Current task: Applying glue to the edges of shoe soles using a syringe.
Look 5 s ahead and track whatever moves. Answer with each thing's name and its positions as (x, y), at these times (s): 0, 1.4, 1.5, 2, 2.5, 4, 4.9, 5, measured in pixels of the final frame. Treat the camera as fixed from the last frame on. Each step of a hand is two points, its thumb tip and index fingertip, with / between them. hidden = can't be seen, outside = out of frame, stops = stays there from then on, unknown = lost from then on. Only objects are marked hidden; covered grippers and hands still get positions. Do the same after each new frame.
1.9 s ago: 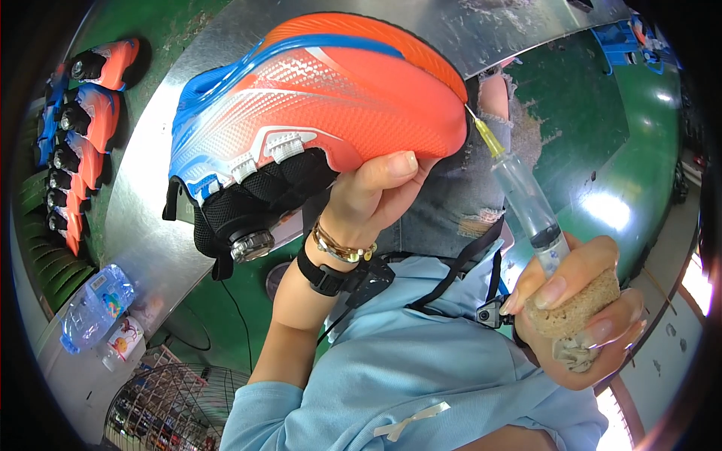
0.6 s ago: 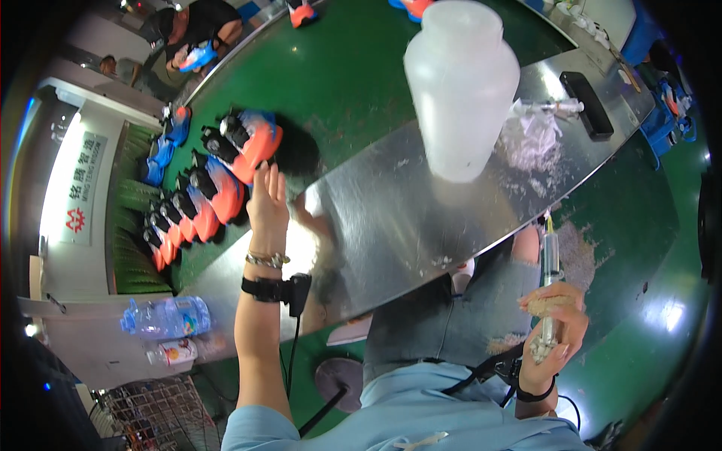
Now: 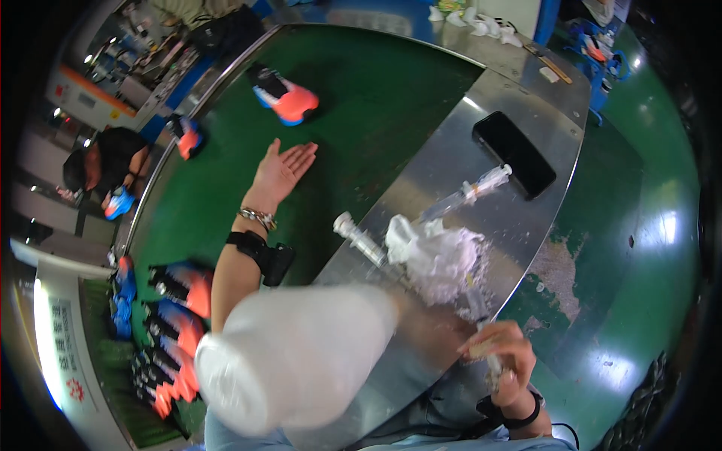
glue syringe with yellow needle and sponge pad: (485, 336) outside outside outside outside outside outside outside
orange and blue sneaker: (284, 96) outside outside outside outside (280, 421) (329, 436) (329, 435)
left hand: (277, 137)/(302, 145) (231, 441)/(212, 421) outside/(221, 429) outside outside (197, 384)/(178, 364) outside outside
right hand: (508, 372)/(490, 344) outside/(475, 444) outside unknown

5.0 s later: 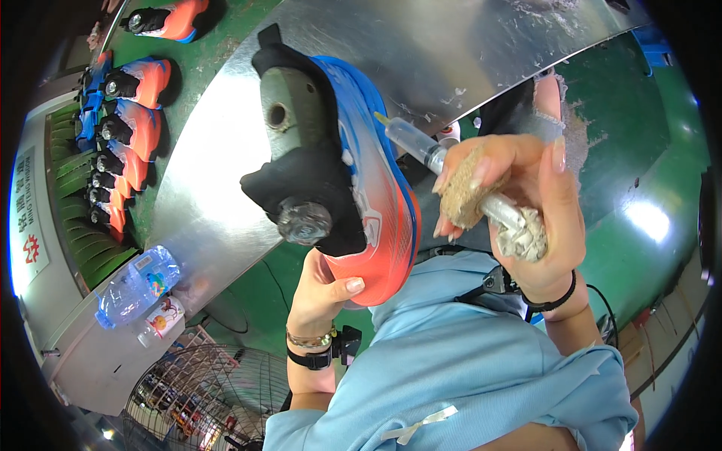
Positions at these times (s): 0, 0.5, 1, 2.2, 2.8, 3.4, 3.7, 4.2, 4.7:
glue syringe with yellow needle and sponge pad: (431, 154) (486, 219) (552, 239) (556, 198) (538, 196) (622, 118) (618, 68) (624, 38) (632, 60)
orange and blue sneaker: (338, 175) (345, 168) (370, 153) (394, 60) (406, 42) (253, 13) outside outside outside
left hand: (362, 281)/(366, 248) (389, 275)/(400, 224) (446, 233)/(454, 168) (457, 66)/(471, 57) (448, 55)/(476, 61) (248, 58)/(270, 46) (196, 13)/(212, 8) unknown
right hand: (571, 140)/(481, 167) (611, 209)/(545, 245) (671, 272)/(607, 313) (636, 337)/(562, 325) (579, 309)/(532, 296) (637, 219)/(622, 171) (626, 156)/(618, 104) (666, 104)/(638, 68) (672, 105)/(645, 88)

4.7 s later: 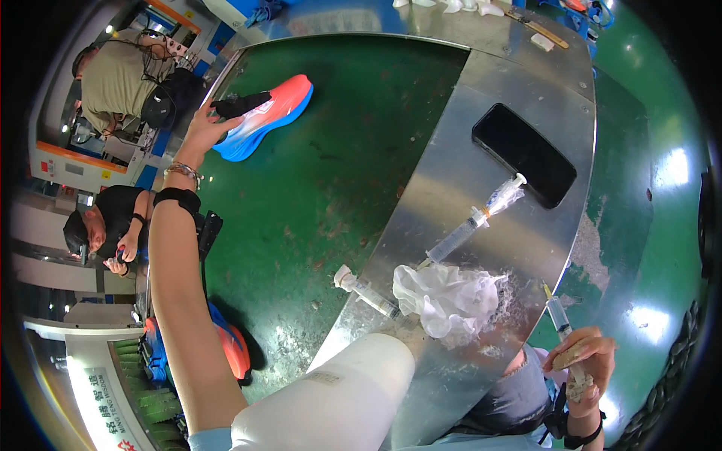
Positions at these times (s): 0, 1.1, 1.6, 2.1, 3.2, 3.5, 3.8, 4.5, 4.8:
glue syringe with yellow needle and sponge pad: (564, 333) (561, 391) (506, 372) (499, 381) outside outside outside outside outside
orange and blue sneaker: (262, 116) (209, 363) outside outside outside outside outside outside outside
left hand: (239, 119)/(213, 97) (177, 343)/(181, 356) outside outside outside outside outside outside outside
right hand: (594, 386)/(582, 346) (593, 430)/(580, 392) (522, 394)/(519, 366) (528, 395)/(511, 362) outside unknown

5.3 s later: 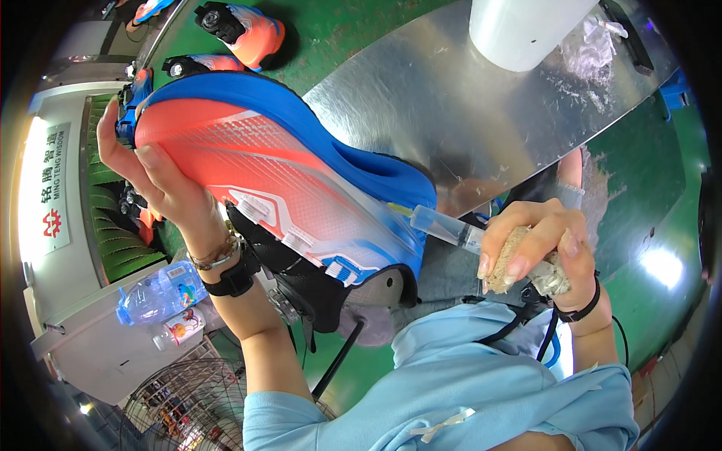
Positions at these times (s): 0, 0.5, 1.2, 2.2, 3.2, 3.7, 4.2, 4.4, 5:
glue syringe with yellow needle and sponge pad: (460, 233) (472, 228) (434, 191) (506, 311) (575, 283) (559, 275) (547, 268) (629, 194) (614, 115)
orange and blue sneaker: (288, 186) (294, 193) (312, 206) (368, 227) (422, 194) (415, 153) (415, 142) (386, 174) (304, 215)
left hand: (134, 140)/(115, 108) (159, 126)/(152, 98) (243, 276)/(251, 260) (413, 318)/(439, 263) (446, 255)/(490, 171) (452, 155)/(486, 142) (446, 147)/(485, 146) (436, 223)/(447, 200) (305, 256)/(268, 219)
right hand: (572, 233)/(506, 273) (569, 233)/(510, 263) (517, 188)/(452, 172) (594, 352)/(533, 322) (609, 414)/(580, 359) (538, 427)/(554, 389) (561, 386)/(530, 388) (640, 311)/(644, 269) (648, 154)/(634, 114)

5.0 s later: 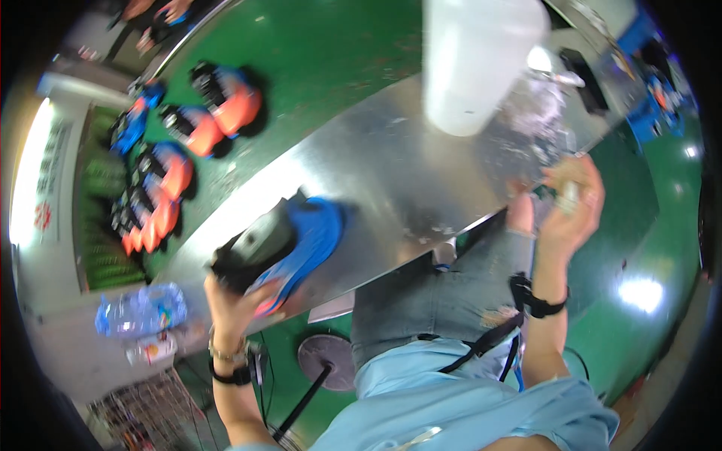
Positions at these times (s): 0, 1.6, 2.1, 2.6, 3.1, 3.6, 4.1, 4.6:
glue syringe with yellow needle and sponge pad: (562, 163) hidden (590, 160) (586, 168) (571, 164) (571, 163) (524, 175) (363, 203)
orange and blue sneaker: (280, 250) (299, 267) (287, 270) (275, 287) (296, 275) (285, 266) (292, 250) (317, 241)
left hand: (278, 285)/(249, 250) (295, 290)/(298, 302) (284, 274)/(287, 291) (278, 263)/(279, 271) (273, 266)/(271, 280) (285, 263)/(285, 266) (290, 253)/(297, 252) (295, 248)/(300, 250)

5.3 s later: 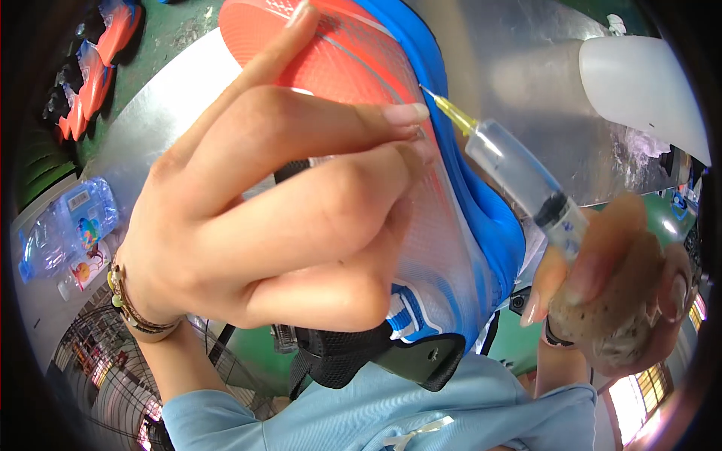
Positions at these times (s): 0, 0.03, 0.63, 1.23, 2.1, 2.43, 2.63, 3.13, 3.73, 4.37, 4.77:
glue syringe with yellow needle and sponge pad: (532, 192) (537, 200) (538, 240) (653, 224) (642, 204) (652, 202) (657, 197) (644, 235) (658, 257) (652, 187) (673, 313)
orange and blue sneaker: (406, 180) (409, 182) (361, 183) (352, 197) (152, 163) (112, 190) (121, 202) (85, 184) stops
orange and blue sneaker: hidden hidden hidden hidden hidden hidden hidden hidden hidden (329, 239) (365, 337)
left hand: (361, 187)/(400, 192) (363, 186)/(400, 190) (327, 198)/(363, 202) (320, 204)/(353, 208) (144, 222)/(107, 213) (108, 207)/(97, 229) (116, 112)/(101, 138) unknown
right hand: (660, 295)/(638, 290) (659, 301)/(638, 295) (637, 346)/(628, 329) (664, 262)/(663, 216) (656, 232)/(656, 196) (662, 237)/(663, 200) (659, 236)/(658, 201) (641, 284)/(639, 253) (643, 308)/(650, 278) (648, 199)/(649, 178) (655, 378)/(678, 335)

